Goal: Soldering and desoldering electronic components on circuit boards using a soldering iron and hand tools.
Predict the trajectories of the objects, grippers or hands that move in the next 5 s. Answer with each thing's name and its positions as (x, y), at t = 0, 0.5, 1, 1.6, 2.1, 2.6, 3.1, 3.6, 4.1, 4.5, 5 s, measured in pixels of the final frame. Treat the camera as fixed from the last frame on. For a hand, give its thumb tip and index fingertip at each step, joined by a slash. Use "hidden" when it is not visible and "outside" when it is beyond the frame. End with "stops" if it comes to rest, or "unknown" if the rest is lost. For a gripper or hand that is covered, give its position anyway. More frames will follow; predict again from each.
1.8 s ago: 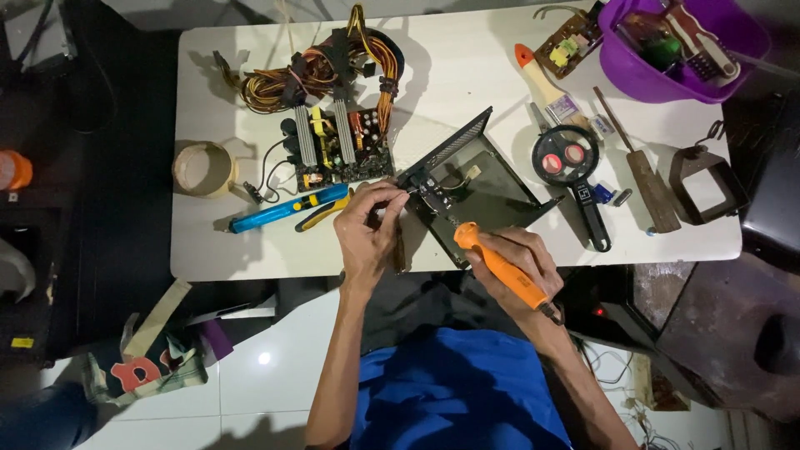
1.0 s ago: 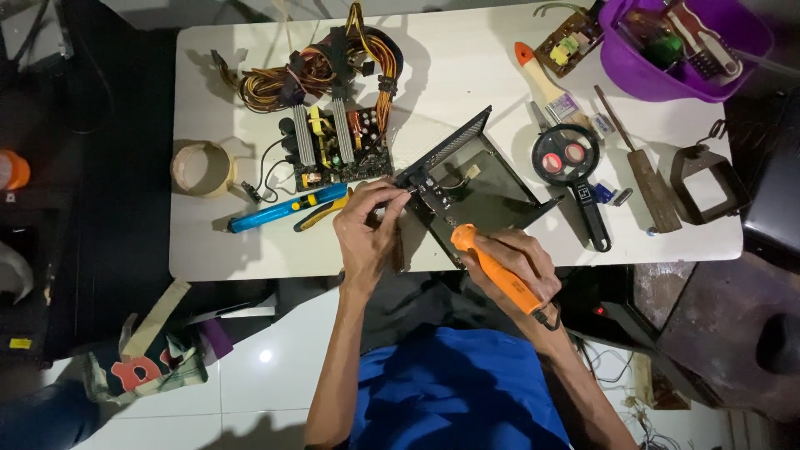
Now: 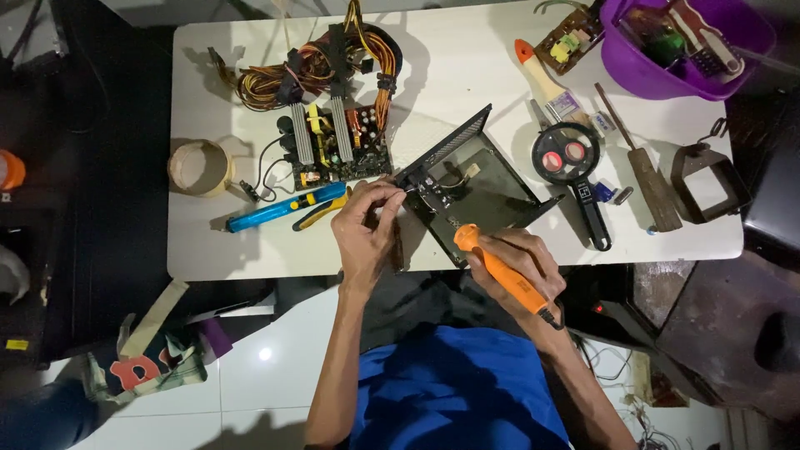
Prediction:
orange soldering iron: (496, 266) (497, 263) (500, 259) (492, 267) (490, 269) (489, 270) (488, 272) (486, 272) (481, 273) (483, 277) (488, 276)
right hand: (470, 252)/(485, 242) (471, 247)/(486, 241) (474, 242)/(488, 236) (467, 254)/(479, 241) (463, 255)/(475, 242) (461, 253)/(472, 243) (460, 252)/(468, 245) (460, 256)/(467, 249) (458, 254)/(460, 245) (464, 262)/(461, 242) (466, 260)/(467, 252)

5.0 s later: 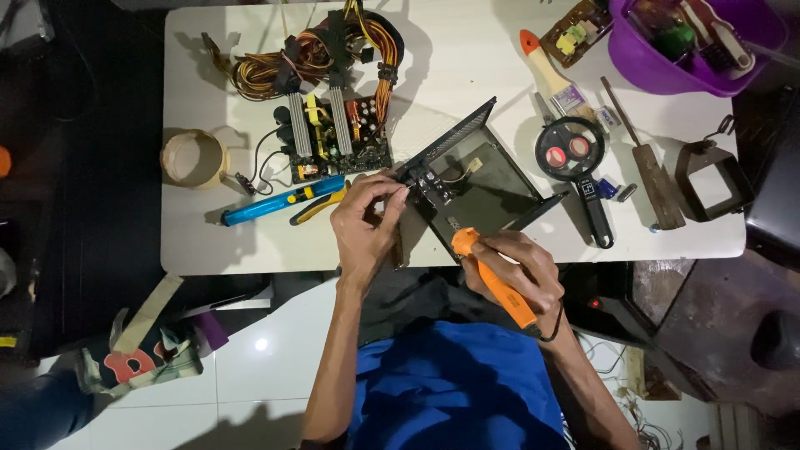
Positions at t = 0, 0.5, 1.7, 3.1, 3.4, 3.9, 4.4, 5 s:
orange soldering iron: (491, 275) (493, 272) (504, 255) stops
right hand: (469, 258)/(470, 250) (467, 246)/(471, 244) (477, 239)/(489, 230) (479, 237)/(491, 226) (480, 236)/(494, 227) (478, 239)/(489, 230) (484, 232)/(493, 226) (484, 237)/(494, 229)

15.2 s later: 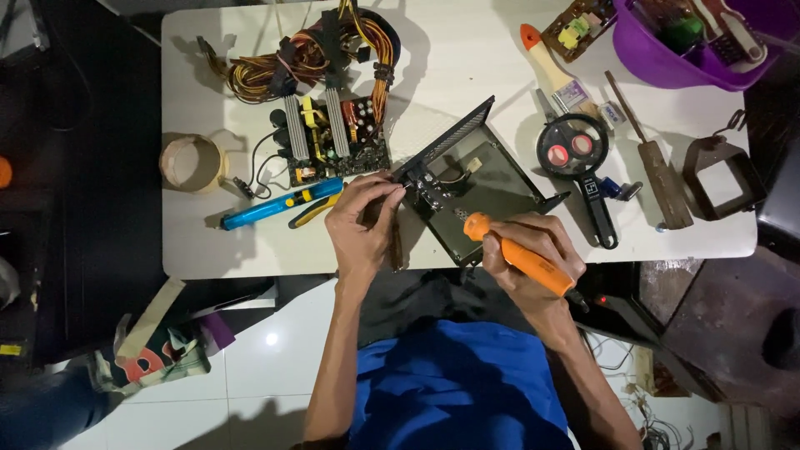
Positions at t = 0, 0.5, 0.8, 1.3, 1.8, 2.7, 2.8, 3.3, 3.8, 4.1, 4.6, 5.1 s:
orange soldering iron: (512, 251) (513, 251) (512, 251) (523, 248) (524, 245) (630, 269) (633, 271) (735, 283) outside outside outside outside
short piece of solder wire: (408, 186) (408, 187) (408, 187) (408, 187) (406, 187) (350, 212) (335, 223) hidden hidden hidden hidden hidden
left hand: (402, 190)/(401, 185) (401, 190)/(400, 185) (402, 191)/(399, 186) (401, 191)/(400, 186) (401, 191)/(398, 186) (341, 221)/(344, 211) (330, 231)/(332, 225) (327, 234)/(321, 230) (327, 231)/(321, 226) (389, 240)/(364, 208) (473, 286)/(398, 191) (477, 277)/(393, 181)
right hand: (488, 230)/(495, 226) (486, 230)/(496, 228) (487, 231)/(496, 227) (498, 227)/(506, 224) (497, 225)/(507, 220) (616, 263)/(620, 243) (622, 264)/(625, 244) (722, 272)/(704, 256) outside outside outside outside

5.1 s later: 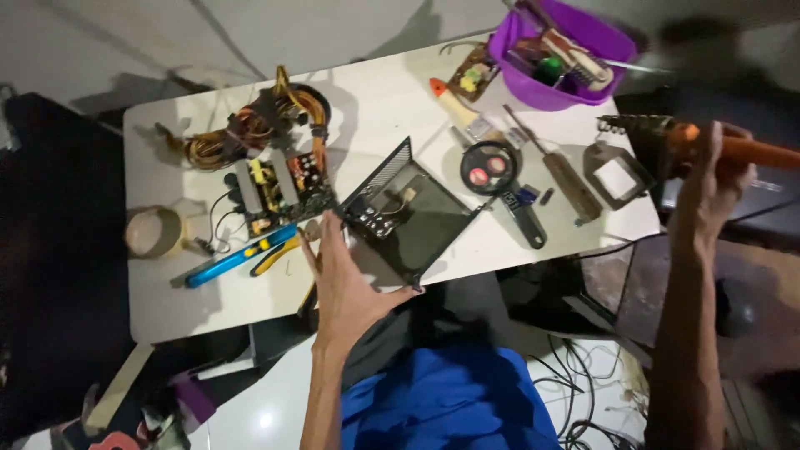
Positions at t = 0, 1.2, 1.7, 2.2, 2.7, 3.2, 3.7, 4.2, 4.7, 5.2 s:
orange soldering iron: (722, 145) (691, 154) stops
small screwdriver with amber handle: (349, 269) (349, 269) (349, 269) (349, 269) (349, 269) (349, 269) (349, 269) (349, 269) (349, 269) (331, 279)
left hand: (419, 288)/(330, 214) (445, 260)/(327, 202) (439, 285)/(332, 222) (433, 279)/(330, 216) (435, 278)/(331, 214) (432, 277)/(331, 213) (431, 276)/(329, 212) (417, 284)/(332, 210) (357, 286)/(343, 269) (331, 296)/(325, 280)
right hand: (718, 128)/(709, 136) (589, 213)/(598, 193) (390, 253)/(397, 227) (387, 241)/(397, 217) (383, 238)/(395, 218) (383, 237)/(395, 218) (382, 241)/(393, 217) (412, 200)/(412, 187) (495, 217)/(480, 218) (485, 222)/(474, 223)

